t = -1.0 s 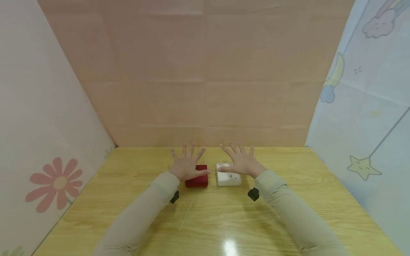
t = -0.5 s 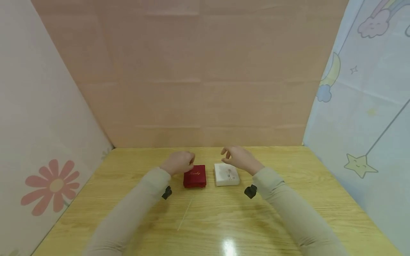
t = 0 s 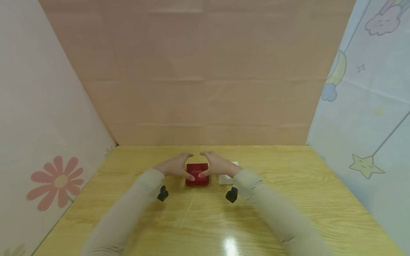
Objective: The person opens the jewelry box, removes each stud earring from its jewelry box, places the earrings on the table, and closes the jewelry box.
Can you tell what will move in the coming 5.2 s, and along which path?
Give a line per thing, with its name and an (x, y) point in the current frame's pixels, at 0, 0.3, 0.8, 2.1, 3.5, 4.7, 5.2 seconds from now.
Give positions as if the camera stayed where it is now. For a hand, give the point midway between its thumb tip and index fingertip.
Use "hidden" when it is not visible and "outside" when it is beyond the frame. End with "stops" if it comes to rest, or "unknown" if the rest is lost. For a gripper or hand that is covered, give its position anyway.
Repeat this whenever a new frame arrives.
red jewelry box base with black insert: (197, 183) (197, 183) (197, 182) (215, 173) (212, 163) (211, 165) (215, 169)
red jewelry box lid with gold lettering: (197, 172) (197, 172) (198, 171) (218, 164) (227, 151) (255, 165) (258, 168)
left hand: (196, 168) (197, 174) (197, 176) (217, 168) (209, 167) (207, 168) (211, 173)
right hand: (202, 165) (201, 173) (202, 174) (213, 166) (227, 148) (251, 164) (252, 165)

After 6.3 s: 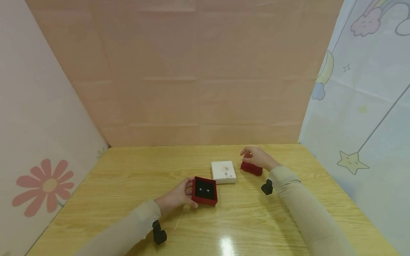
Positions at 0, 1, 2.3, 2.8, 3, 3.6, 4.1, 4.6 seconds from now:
right hand: (246, 158) (247, 160) (212, 180) (206, 192) stops

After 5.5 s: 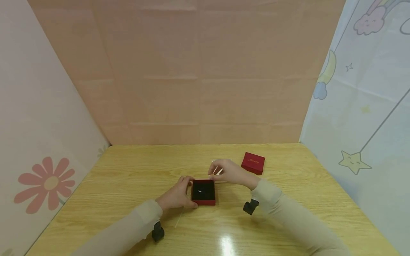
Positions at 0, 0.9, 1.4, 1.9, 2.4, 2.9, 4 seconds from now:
small silver stud earring: (210, 178) (217, 194) stops
right hand: (212, 180) (222, 197) (221, 197) (222, 198) (222, 198) (222, 198) (216, 187)

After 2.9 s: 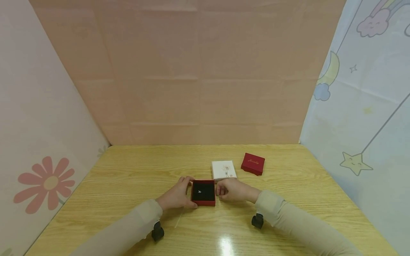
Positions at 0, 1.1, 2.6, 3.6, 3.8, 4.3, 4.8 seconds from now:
small silver stud earring: (199, 191) (199, 191) (200, 192) (200, 191) (201, 189) (207, 175) (219, 179)
right hand: (223, 199) (217, 188) (202, 196) (202, 195) (202, 194) (209, 177) (222, 181)

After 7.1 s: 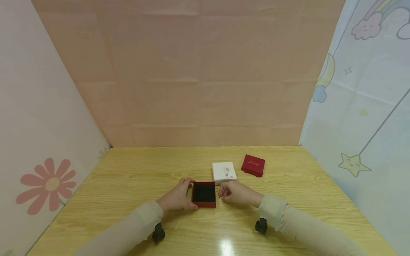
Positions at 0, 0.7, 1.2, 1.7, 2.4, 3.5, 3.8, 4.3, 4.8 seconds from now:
red jewelry box base with black insert: (204, 195) (204, 195) (204, 195) (204, 194) (202, 178) (204, 175) (205, 174) stops
left hand: (200, 197) (200, 197) (200, 197) (200, 197) (196, 180) (198, 175) (199, 174) stops
right hand: (224, 200) (224, 201) (225, 192) (225, 192) (226, 192) (230, 193) (239, 170) (252, 165) (252, 165)

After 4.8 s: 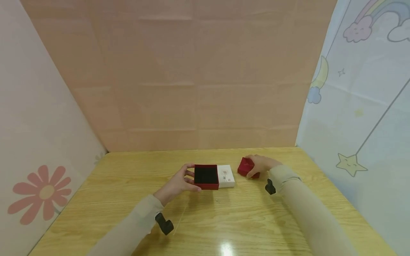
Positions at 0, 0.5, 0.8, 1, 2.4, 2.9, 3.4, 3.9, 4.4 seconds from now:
red jewelry box base with black insert: (206, 177) (207, 178) (208, 179) (208, 183) (207, 187) (207, 187) (201, 177) (190, 175) (189, 185)
red jewelry box lid with gold lettering: (247, 167) (233, 151) (216, 155) (210, 167) (207, 179) (209, 179) (204, 169) (191, 167) (190, 177)
left hand: (201, 178) (201, 178) (202, 180) (202, 180) (202, 182) (201, 179) (195, 168) (185, 168) (185, 179)
right hand: (250, 167) (234, 151) (219, 155) (211, 166) (205, 180) (206, 180) (203, 170) (191, 169) (191, 179)

